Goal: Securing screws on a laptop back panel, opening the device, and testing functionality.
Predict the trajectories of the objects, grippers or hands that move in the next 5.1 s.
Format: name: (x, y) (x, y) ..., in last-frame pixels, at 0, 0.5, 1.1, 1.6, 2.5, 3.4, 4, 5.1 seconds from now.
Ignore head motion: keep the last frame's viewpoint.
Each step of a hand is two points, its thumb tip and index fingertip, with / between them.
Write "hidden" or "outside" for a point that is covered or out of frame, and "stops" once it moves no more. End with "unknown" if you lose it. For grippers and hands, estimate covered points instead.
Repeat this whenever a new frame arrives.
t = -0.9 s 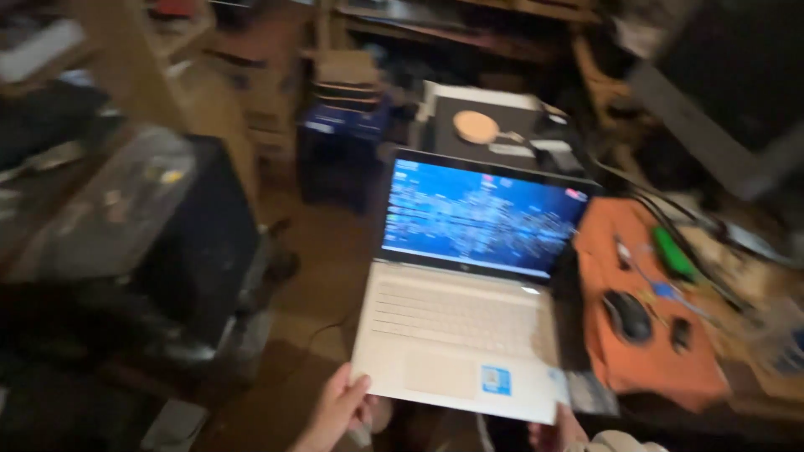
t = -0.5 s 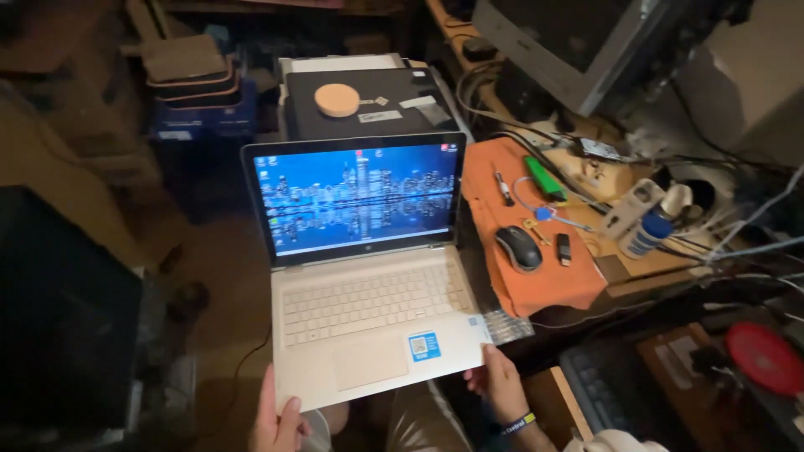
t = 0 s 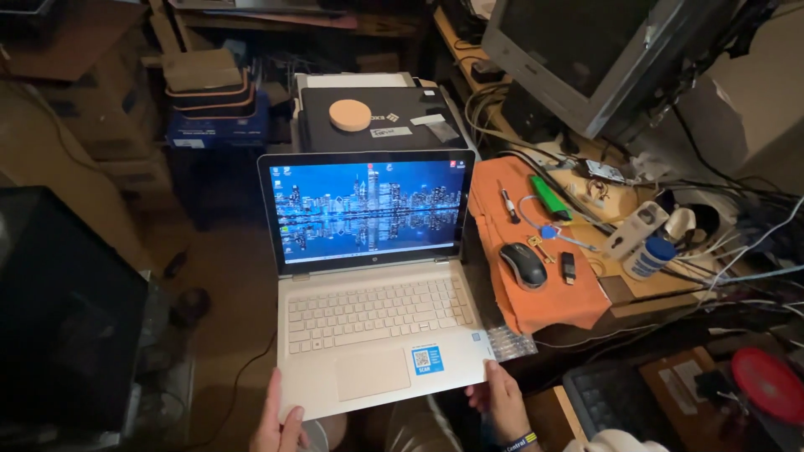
left hand: (297, 409)/(276, 370) (300, 409)/(276, 369) (301, 408)/(276, 369) (300, 409)/(275, 370) (301, 411)/(278, 371) (300, 412)/(278, 371) (301, 414)/(280, 372) (342, 416)/(341, 396)
right hand: (491, 361)/(473, 377) (492, 360)/(473, 374) (493, 358)/(473, 374) (493, 358)/(471, 375) (493, 360)/(475, 380) (494, 363)/(503, 390) (383, 424)/(384, 388) (370, 411)/(379, 365)

